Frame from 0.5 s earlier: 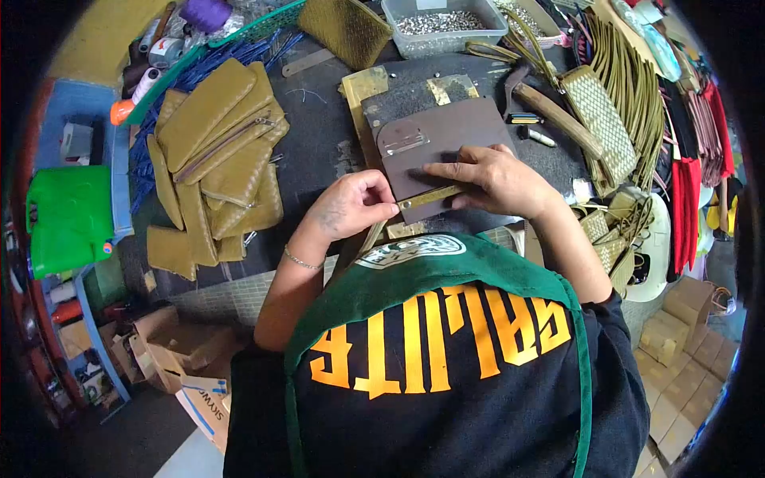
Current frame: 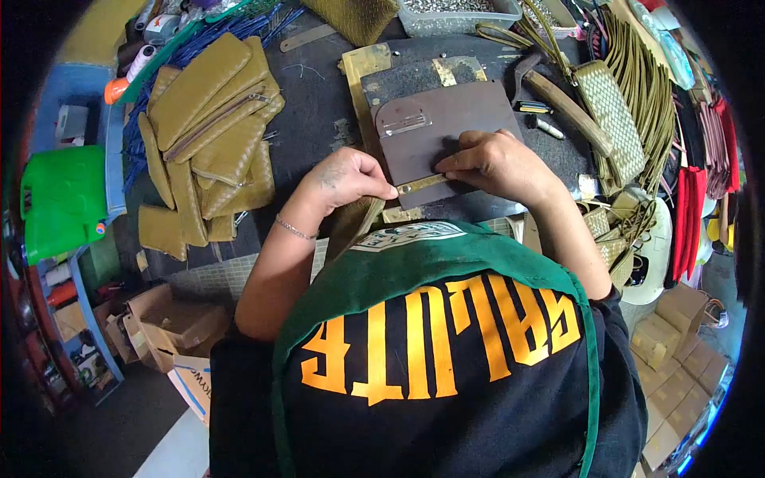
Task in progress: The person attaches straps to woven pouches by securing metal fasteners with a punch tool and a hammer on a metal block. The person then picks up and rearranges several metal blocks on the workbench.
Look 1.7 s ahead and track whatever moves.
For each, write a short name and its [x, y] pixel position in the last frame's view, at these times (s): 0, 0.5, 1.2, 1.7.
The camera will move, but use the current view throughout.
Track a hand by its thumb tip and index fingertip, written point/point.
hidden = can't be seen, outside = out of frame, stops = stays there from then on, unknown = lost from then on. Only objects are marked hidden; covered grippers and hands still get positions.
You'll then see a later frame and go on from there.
metal punch tool: [546, 128] [546, 128] [457, 171] [436, 163]
olive woven pouch with strap: [365, 213] [386, 204] [374, 218] [367, 220]
left hand: [394, 193]/[383, 194] [406, 195]/[397, 189] stops
right hand: [457, 178]/[446, 169] [460, 176]/[450, 160] [439, 184]/[446, 161] [428, 171]/[427, 155]

